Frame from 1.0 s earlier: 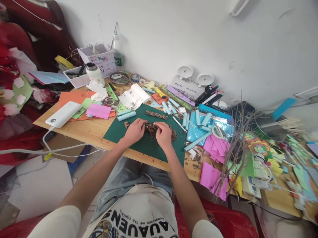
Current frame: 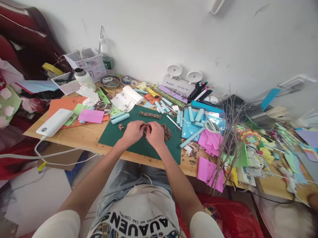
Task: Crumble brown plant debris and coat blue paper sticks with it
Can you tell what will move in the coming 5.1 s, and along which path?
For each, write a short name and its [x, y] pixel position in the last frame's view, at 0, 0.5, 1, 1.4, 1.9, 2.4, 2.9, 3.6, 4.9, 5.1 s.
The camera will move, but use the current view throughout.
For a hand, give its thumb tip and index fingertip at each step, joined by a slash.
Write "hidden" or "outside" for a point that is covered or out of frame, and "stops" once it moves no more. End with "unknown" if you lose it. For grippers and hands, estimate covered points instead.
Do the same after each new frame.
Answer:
left hand: [144, 126]/[146, 127] [145, 125]/[146, 126] [143, 124]/[145, 126] [136, 127]/[140, 125] [142, 130]/[141, 123] [147, 135]/[144, 121] [154, 137]/[150, 122] [152, 128]/[153, 130] [165, 132]/[165, 132] [164, 132]/[164, 134]
right hand: [149, 126]/[146, 127] [147, 126]/[145, 125] [150, 125]/[150, 127] [150, 129]/[145, 127] [154, 126]/[149, 124] [150, 125]/[145, 122] [159, 123]/[151, 119] [161, 137]/[160, 135] [166, 132]/[165, 131] [166, 132]/[164, 133]

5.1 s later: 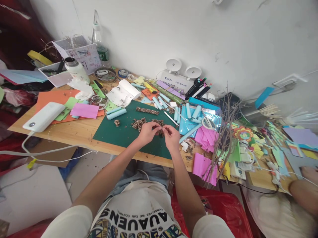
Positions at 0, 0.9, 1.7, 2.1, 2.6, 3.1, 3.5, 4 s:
left hand: [162, 128]/[161, 130] [154, 125]/[157, 125] [163, 136]/[164, 121] [161, 133]/[159, 121] [162, 133]/[162, 120] [159, 137]/[161, 131] [159, 134]/[162, 130] [151, 133]/[155, 128]
right hand: [164, 128]/[162, 129] [168, 127]/[163, 125] [168, 117]/[166, 123] [172, 123]/[169, 126] [171, 124]/[170, 123] [172, 124]/[168, 119] [172, 123]/[169, 120] [167, 124]/[164, 122]

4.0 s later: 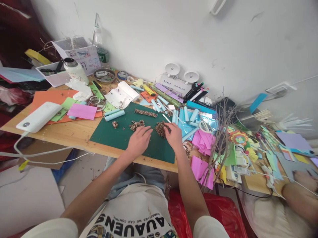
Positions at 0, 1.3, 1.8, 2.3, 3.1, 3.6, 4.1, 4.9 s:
clump of coarse brown plant debris: [136, 125] [138, 125] hidden hidden hidden [143, 122] [140, 121] hidden
left hand: [150, 135]/[153, 130] [141, 116]/[148, 118] [135, 109]/[147, 107] [130, 109]/[140, 105] [142, 113]/[142, 107] [142, 116]/[141, 109] [139, 117]/[141, 114] [132, 111]/[143, 106]
right hand: [165, 127]/[163, 124] [142, 122]/[137, 120] [134, 114]/[133, 103] [135, 113]/[137, 101] [146, 112]/[147, 104] [144, 115]/[145, 106] [155, 111]/[150, 101] [136, 114]/[140, 99]

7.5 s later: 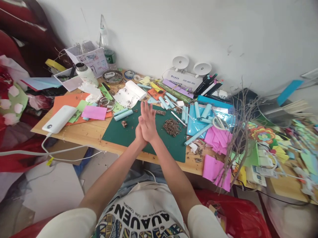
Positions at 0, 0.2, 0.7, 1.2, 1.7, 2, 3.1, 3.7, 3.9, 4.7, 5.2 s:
clump of coarse brown plant debris: hidden hidden hidden [147, 123] [153, 119] [151, 118] [149, 119] [148, 121] stops
right hand: [141, 117]/[144, 103] [144, 120]/[147, 106] [140, 117]/[143, 103] [159, 110]/[158, 98] [154, 114]/[151, 113] [153, 120]/[151, 114] [149, 122]/[150, 115] [150, 121]/[148, 117] [148, 123]/[148, 117] [150, 122]/[150, 121] [147, 126]/[149, 118]

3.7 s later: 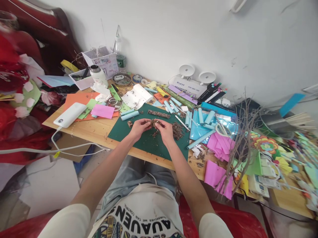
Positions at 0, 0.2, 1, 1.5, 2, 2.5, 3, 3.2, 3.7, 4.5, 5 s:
left hand: [153, 121]/[152, 121] [155, 122]/[154, 122] [154, 123]/[151, 126] [156, 122]/[157, 123] [154, 124]/[153, 125] [154, 129]/[154, 123] [149, 119]/[152, 122] [152, 123]/[154, 122] [153, 122]/[152, 122] [152, 134]/[150, 120] [150, 128]/[149, 119]

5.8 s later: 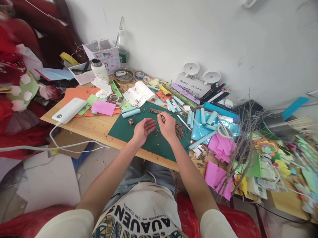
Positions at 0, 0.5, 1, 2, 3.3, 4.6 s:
clump of coarse brown plant debris: [162, 119] [150, 124] [130, 120] [129, 135] [146, 130] hidden
left hand: [146, 118]/[151, 120] [151, 115]/[154, 116] [130, 112]/[134, 110] [129, 127]/[132, 125] [146, 120]/[150, 118] [153, 113]/[158, 109]
right hand: [158, 115]/[156, 119] [166, 119]/[159, 116] [155, 124]/[151, 124] [152, 119]/[151, 120] [151, 123]/[147, 123] [153, 115]/[157, 102]

